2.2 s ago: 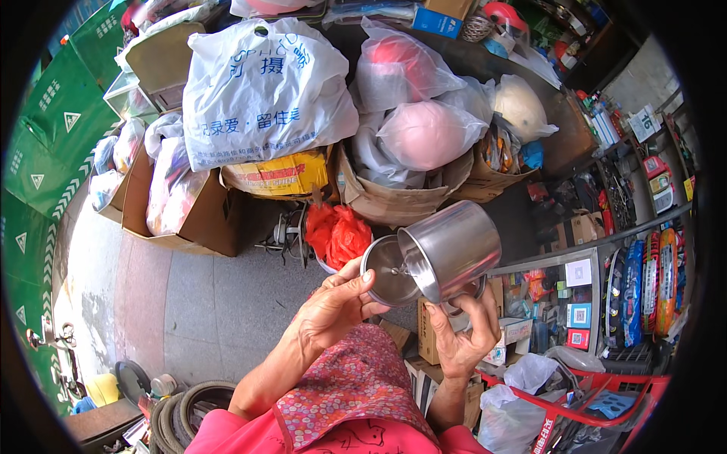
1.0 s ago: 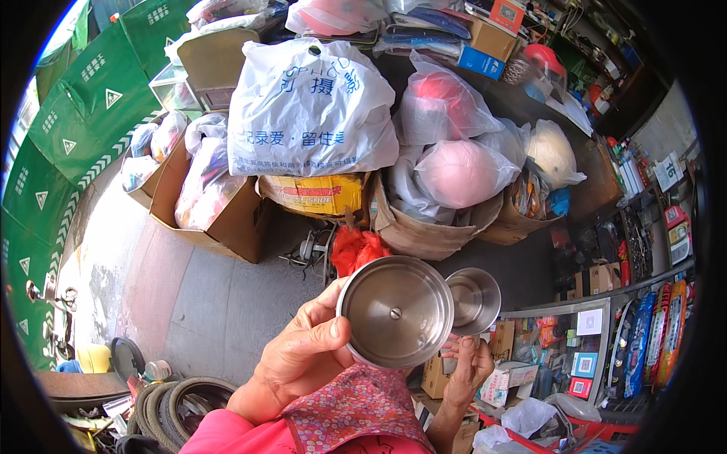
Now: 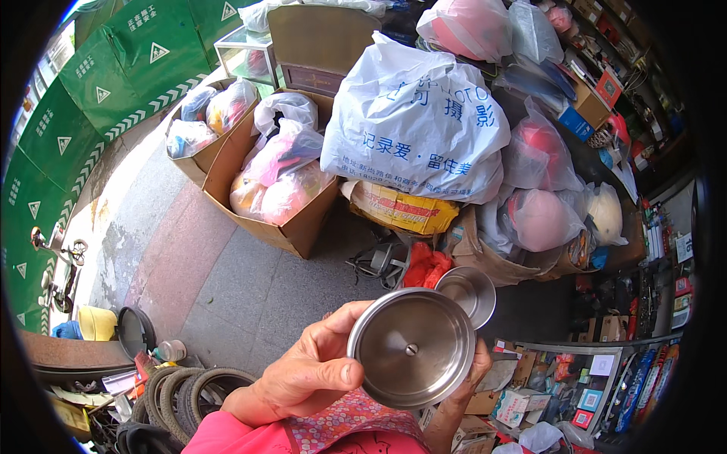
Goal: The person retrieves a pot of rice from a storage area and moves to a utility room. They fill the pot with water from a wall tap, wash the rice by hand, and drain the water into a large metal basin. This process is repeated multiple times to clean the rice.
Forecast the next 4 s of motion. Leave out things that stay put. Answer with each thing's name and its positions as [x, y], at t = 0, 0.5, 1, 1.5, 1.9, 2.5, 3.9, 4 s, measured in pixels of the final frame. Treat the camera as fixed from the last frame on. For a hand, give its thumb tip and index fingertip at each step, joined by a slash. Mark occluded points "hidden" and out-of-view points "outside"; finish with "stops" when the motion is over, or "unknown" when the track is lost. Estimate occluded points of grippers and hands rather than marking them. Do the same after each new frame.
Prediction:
steel mug: [466, 295] [416, 268] [441, 210] [465, 195] [468, 196] [449, 188] [450, 222] [449, 219]
round steel mug lid: [411, 348] [321, 276] [451, 104] [516, 66] [527, 19] hidden [462, 168] [462, 168]
left hand: [354, 374]/[392, 303] [211, 321]/[319, 233] [286, 128]/[367, 89] outside outside/[461, 1] outside [419, 183]/[460, 175] [417, 185]/[459, 177]
right hand: [465, 335]/[455, 333] [417, 308]/[410, 312] [446, 240]/[439, 243] [469, 219]/[463, 227] [464, 219]/[459, 227] [443, 208]/[439, 217] [440, 224]/[435, 227] [440, 222]/[435, 224]

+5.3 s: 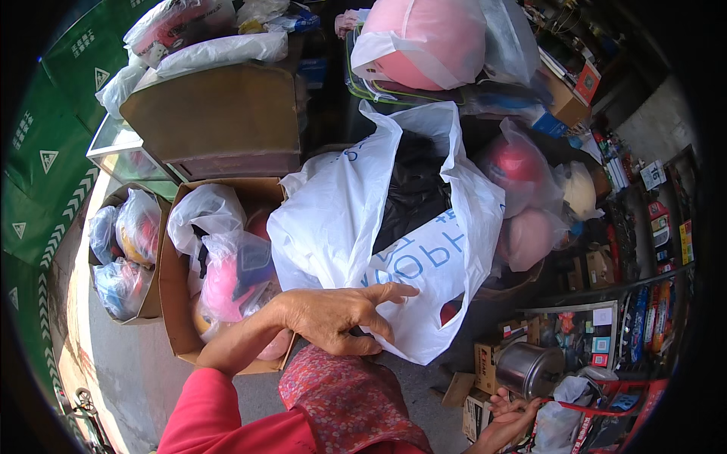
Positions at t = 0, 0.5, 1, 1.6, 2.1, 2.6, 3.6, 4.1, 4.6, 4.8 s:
steel mug: [521, 369] [514, 385] [519, 386] [526, 378] [520, 375] [520, 383] [511, 373] [509, 368] [500, 388] [496, 396]
round steel mug lid: [546, 373] [536, 390] [542, 391] [548, 380] [540, 380] [541, 385] [532, 376] [531, 371] [521, 396] [512, 402]
large white plastic bag with blue lettering: [386, 233] [384, 228] [379, 237] [375, 221] [380, 214] [376, 217] [377, 226] [379, 230] [382, 217] [384, 216]
left hand: [379, 353]/[393, 339] [404, 289]/[415, 269] [390, 284]/[368, 277] [322, 233]/[289, 186] [325, 206]/[319, 179] [311, 185]/[308, 162] [426, 255]/[436, 233] [418, 276]/[427, 247] [385, 208]/[385, 179] [376, 316]/[404, 255]
right hand: [538, 402]/[507, 411] [527, 416]/[499, 424] [535, 415]/[510, 422] [534, 409]/[509, 419] [530, 409]/[507, 417] [520, 413]/[509, 413] [518, 402]/[516, 396] [521, 399]/[498, 404] [513, 418]/[490, 422] [508, 424]/[484, 428]

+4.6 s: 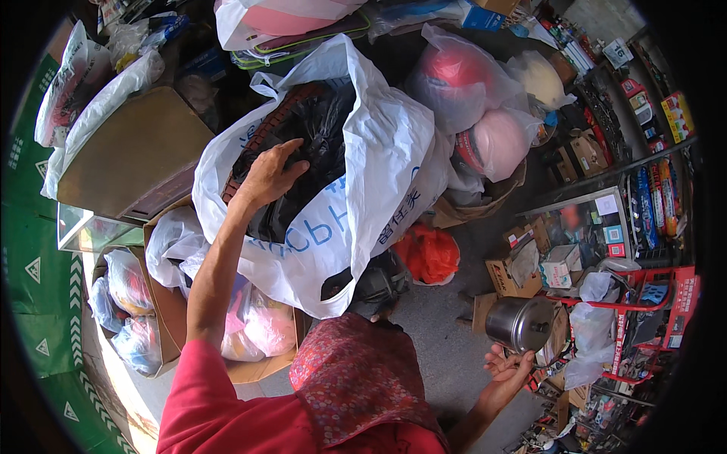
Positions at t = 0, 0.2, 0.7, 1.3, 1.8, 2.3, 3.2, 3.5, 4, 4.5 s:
steel mug: [511, 322] [509, 330] [529, 346] [549, 362] [569, 292] [588, 232] [601, 147] [602, 136] [586, 85] [555, 39]
round steel mug lid: [536, 326] [529, 333] [545, 349] [562, 363] [579, 292] [592, 233] [602, 147] [604, 135] [586, 84] [554, 38]
large white plastic bag with blue lettering: [324, 176] [325, 174] [325, 174] [349, 166] [360, 137] [360, 137] [360, 137] [360, 137] [360, 137] hidden
left hand: [311, 170]/[303, 139] [340, 289]/[341, 216] [372, 332]/[378, 314] [303, 167]/[286, 141] [488, 322]/[484, 308] [515, 252]/[509, 245] [572, 165]/[565, 166] [584, 141]/[581, 143] [584, 98]/[583, 103] [562, 51]/[560, 55]
right hand: [534, 354]/[511, 362] [531, 359]/[507, 368] [548, 371]/[527, 378] [565, 374]/[547, 380] [585, 306]/[570, 314] [601, 242]/[592, 247] [610, 150]/[602, 155] [609, 136]/[604, 142] [593, 87]/[590, 92] [561, 41]/[561, 47]

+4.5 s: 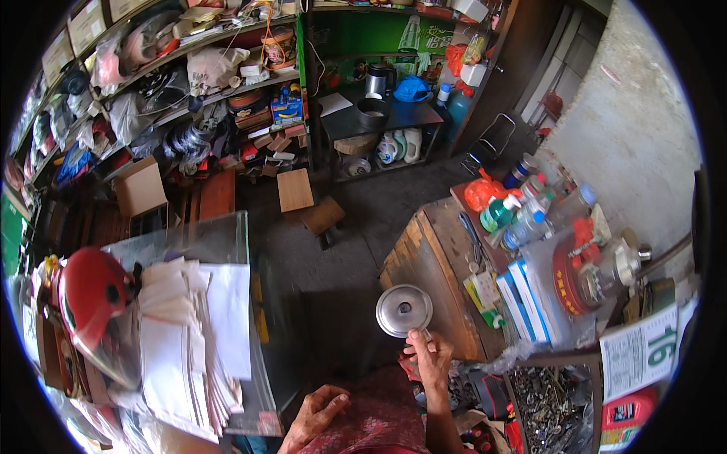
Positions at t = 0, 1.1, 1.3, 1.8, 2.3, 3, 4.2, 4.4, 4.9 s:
steel mug: [404, 316] [367, 132] [389, 124] [363, 102] [350, 95] [346, 108] hidden hidden hidden
round steel mug lid: [404, 310] [364, 128] [387, 118] [359, 100] [348, 93] [348, 107] hidden hidden hidden
left hand: [346, 396]/[347, 395] [367, 141]/[366, 113] [392, 127]/[389, 106] [370, 108]/[356, 94] [351, 99]/[342, 87] [350, 110]/[345, 96] [420, 151]/[429, 153] [440, 148]/[444, 153] [468, 141]/[465, 144]
right hand: [411, 332]/[412, 341] [368, 130]/[381, 142] [392, 125]/[400, 134] [447, 124]/[454, 130] [422, 125]/[428, 133] [403, 177]/[397, 189] [471, 151]/[470, 163] [496, 137]/[496, 147] [501, 133]/[501, 144]

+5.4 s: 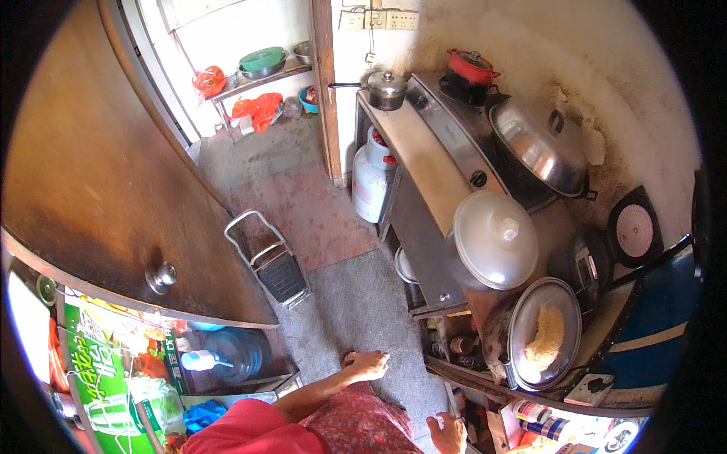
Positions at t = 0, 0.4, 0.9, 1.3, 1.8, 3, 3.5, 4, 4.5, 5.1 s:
left hand: [387, 366]/[383, 361] [359, 390]/[360, 387] [352, 340]/[367, 342] [324, 216]/[336, 228] [273, 145]/[275, 154] [281, 130]/[276, 137] [284, 133]/[280, 140] [248, 58]/[264, 59] [207, 49]/[226, 39] [194, 45]/[211, 37]
right hand: [428, 417]/[437, 415] [406, 385]/[418, 378] [361, 297]/[372, 297] [350, 173]/[361, 175] [330, 96]/[332, 94] [335, 44]/[351, 36] [331, 50]/[342, 46] [309, 87]/[316, 86] [293, 107]/[297, 109] [256, 104]/[259, 106]

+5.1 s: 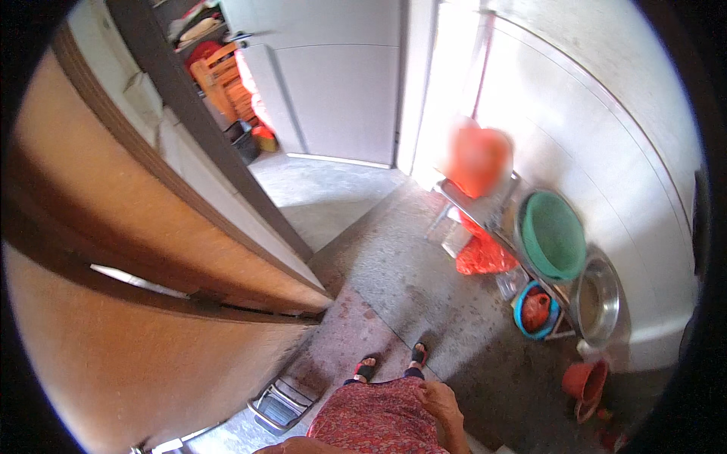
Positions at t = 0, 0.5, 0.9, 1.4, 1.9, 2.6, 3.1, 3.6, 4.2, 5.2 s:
black pot of rice: hidden hidden hidden [141, 446] [141, 446] [141, 446] [141, 446] [144, 437] outside outside
left hand: outside outside/[559, 416] outside/[575, 428] unknown
right hand: [417, 391]/[422, 389] [469, 328]/[474, 328] [465, 312]/[469, 308] [364, 366]/[361, 355] [318, 432]/[313, 423] outside outside [149, 428]/[158, 428] outside outside

